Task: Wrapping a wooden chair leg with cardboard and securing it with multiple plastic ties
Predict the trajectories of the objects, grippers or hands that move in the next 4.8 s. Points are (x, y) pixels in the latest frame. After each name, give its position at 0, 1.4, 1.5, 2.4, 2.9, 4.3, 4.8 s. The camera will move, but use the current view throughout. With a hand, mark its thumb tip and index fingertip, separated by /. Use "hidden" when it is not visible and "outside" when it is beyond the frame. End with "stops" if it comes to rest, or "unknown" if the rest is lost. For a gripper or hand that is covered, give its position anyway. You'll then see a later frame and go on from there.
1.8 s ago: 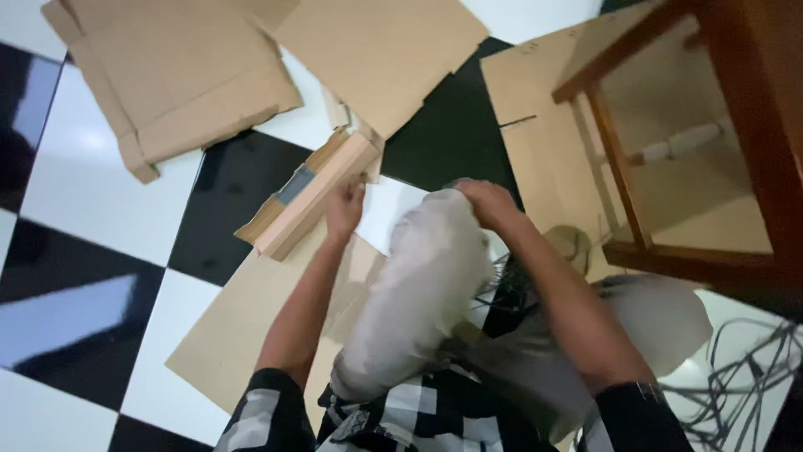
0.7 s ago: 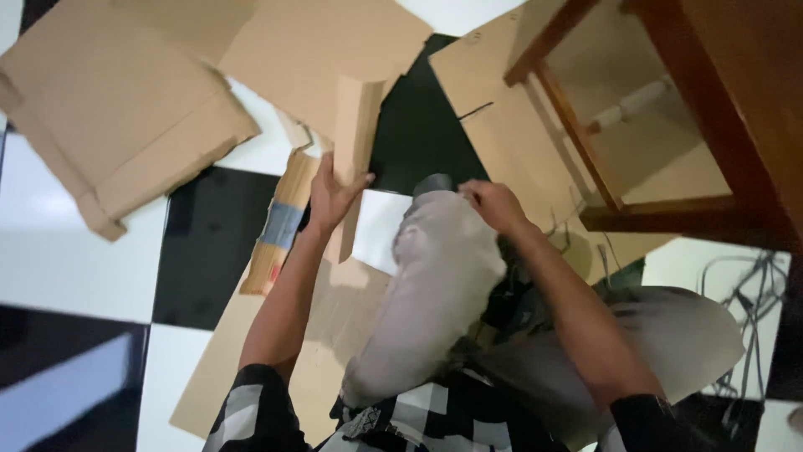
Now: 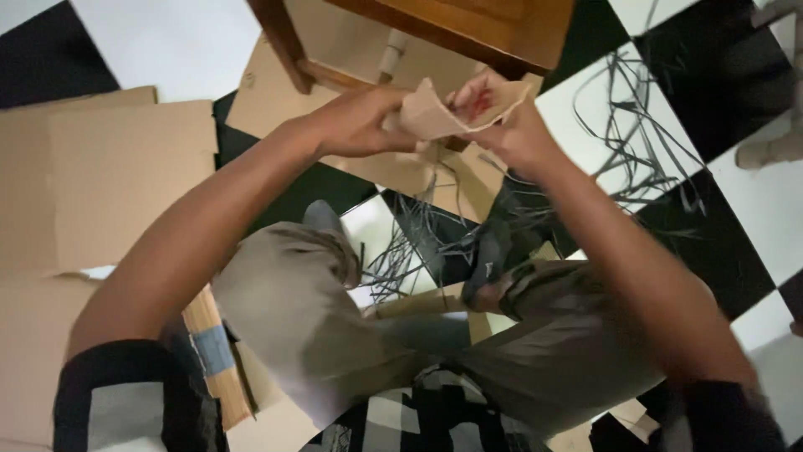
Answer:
folded brown cardboard strip: (454, 116) (518, 107) (522, 106) (520, 107) (514, 108) (494, 123) (499, 122)
black plastic tie: hidden hidden hidden hidden hidden (497, 201) (489, 170)
left hand: (414, 149)/(424, 114) (510, 129)/(506, 107) (518, 119)/(517, 97) (517, 115)/(516, 82) (509, 111)/(523, 106) (508, 146)/(503, 103) (516, 145)/(516, 105)
right hand: (457, 135)/(461, 107) (518, 118)/(545, 97) (517, 116)/(552, 95) (509, 114)/(559, 92) (503, 115)/(530, 105) (492, 208)/(495, 215) (479, 191)/(494, 172)

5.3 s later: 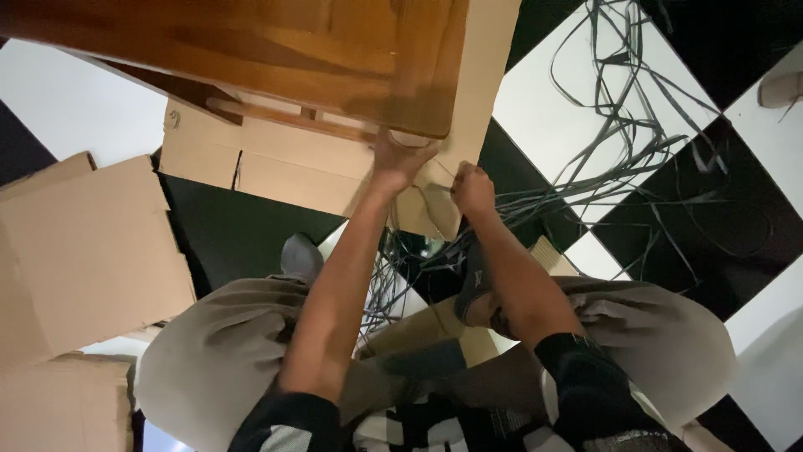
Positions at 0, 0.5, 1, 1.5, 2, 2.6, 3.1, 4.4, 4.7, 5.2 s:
folded brown cardboard strip: (406, 141) (407, 141) (412, 140) (408, 134) (401, 123) (412, 124) (411, 127) (396, 143) (397, 138) (396, 133)
black plastic tie: (445, 169) (441, 169) (441, 170) (437, 182) (539, 190) (465, 98) (441, 120) (377, 121) (379, 132) (394, 131)
left hand: (436, 146)/(412, 116) (439, 143)/(418, 115) (436, 153)/(418, 118) (437, 145)/(416, 113) (428, 132)/(410, 103) (437, 137)/(419, 103) (441, 142)/(416, 106) (357, 131)/(362, 129) (378, 148)/(385, 143) (387, 142)/(385, 138)
right hand: (454, 184)/(460, 178) (448, 191)/(464, 173) (448, 173)/(455, 182) (456, 195)/(460, 197) (542, 188)/(525, 196) (470, 109)/(464, 113) (446, 128)/(431, 113) (393, 130)/(398, 94) (394, 131)/(405, 98) (409, 133)/(425, 104)

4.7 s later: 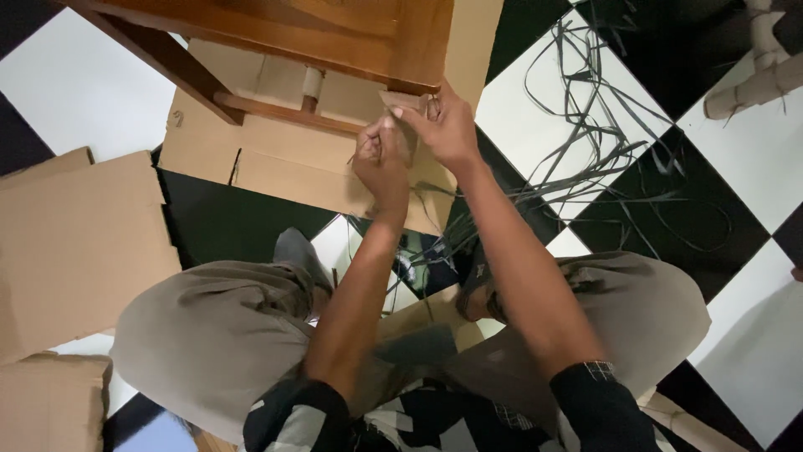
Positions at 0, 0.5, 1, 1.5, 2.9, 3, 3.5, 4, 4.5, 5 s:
black plastic tie: (386, 113) (400, 112) (403, 111) (397, 110) (411, 116) (411, 116) (401, 110) (402, 110) (408, 118) (402, 110)
left hand: (386, 127)/(392, 125) (395, 121)/(392, 119) (393, 126)/(390, 126) (367, 113)/(366, 117) (414, 122)/(413, 121) (415, 122)/(414, 121) (415, 132)/(421, 130) (415, 146)/(414, 132) (408, 146)/(411, 134) (406, 127)/(406, 121)
right hand: (400, 112)/(411, 84) (414, 114)/(428, 88) (417, 112)/(415, 110) (417, 110)/(416, 112) (419, 137)/(411, 143) (416, 145)/(413, 149) (410, 117)/(415, 120) (408, 117)/(409, 121) (422, 113)/(418, 122) (421, 121)/(410, 111)

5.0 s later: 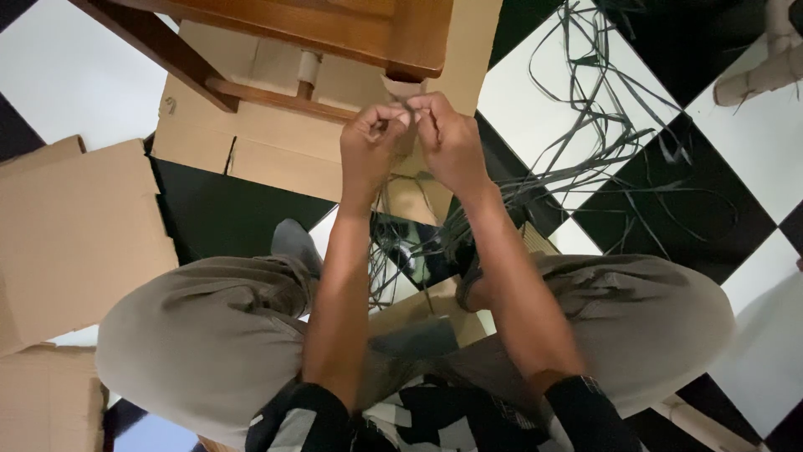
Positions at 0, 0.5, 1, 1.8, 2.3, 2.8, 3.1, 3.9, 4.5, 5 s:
left hand: (408, 121)/(408, 115) (388, 106)/(393, 107) (406, 113)/(406, 109) (421, 128)/(414, 104) (412, 120)/(410, 119) (398, 116)/(400, 112) (394, 114)/(397, 107) (406, 124)/(411, 118) (408, 108)/(412, 108) (408, 111)/(415, 100)
right hand: (423, 115)/(413, 104) (419, 108)/(419, 114) (417, 107)/(419, 109) (421, 110)/(417, 116) (432, 117)/(436, 106) (439, 99)/(439, 98) (439, 91)/(444, 87) (434, 106)/(426, 104) (412, 109)/(409, 107) (420, 101)/(413, 103)

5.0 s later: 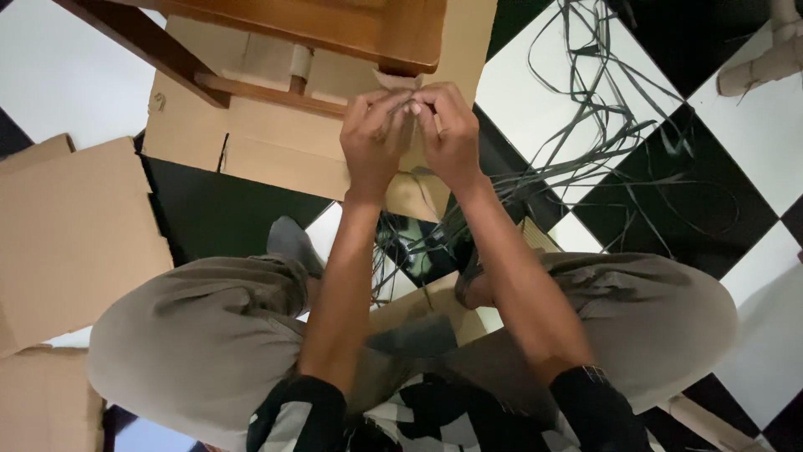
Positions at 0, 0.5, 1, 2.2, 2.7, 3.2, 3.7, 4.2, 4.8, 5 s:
left hand: (406, 106)/(413, 95) (410, 101)/(415, 98) (410, 104)/(412, 101) (407, 101)/(410, 104) (403, 111)/(407, 102) (402, 105)/(407, 102) (397, 109)/(395, 98) (392, 104)/(391, 93) (407, 110)/(405, 104) (410, 102)/(412, 103)
right hand: (418, 96)/(410, 98) (420, 99)/(411, 105) (414, 102)/(415, 106) (414, 107)/(409, 104) (415, 112)/(407, 110) (419, 110)/(418, 104) (431, 110)/(433, 107) (437, 107)/(436, 110) (428, 119)/(422, 126) (429, 119)/(423, 126)

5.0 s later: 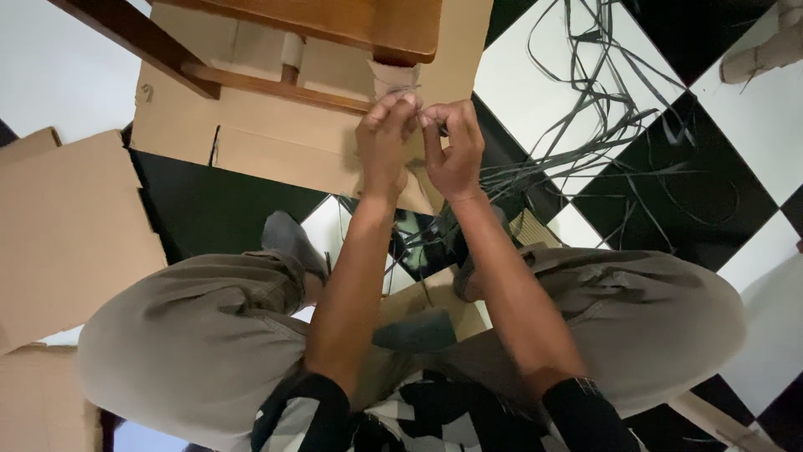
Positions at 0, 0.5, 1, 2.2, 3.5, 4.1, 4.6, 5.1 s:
black plastic tie: hidden hidden hidden (411, 192) (420, 160) (460, 129) (572, 150) (421, 164)
left hand: (410, 94)/(412, 96) (411, 91)/(409, 93) (405, 110)/(408, 116) (387, 194)/(386, 187) (407, 173)/(411, 173) (337, 161)/(340, 155) (449, 198)/(447, 196) (352, 177)/(355, 176)
right hand: (430, 112)/(424, 120) (423, 117)/(422, 125) (410, 147)/(407, 150) (423, 211)/(421, 199) (440, 158)/(439, 155) (570, 91)/(594, 101) unknown

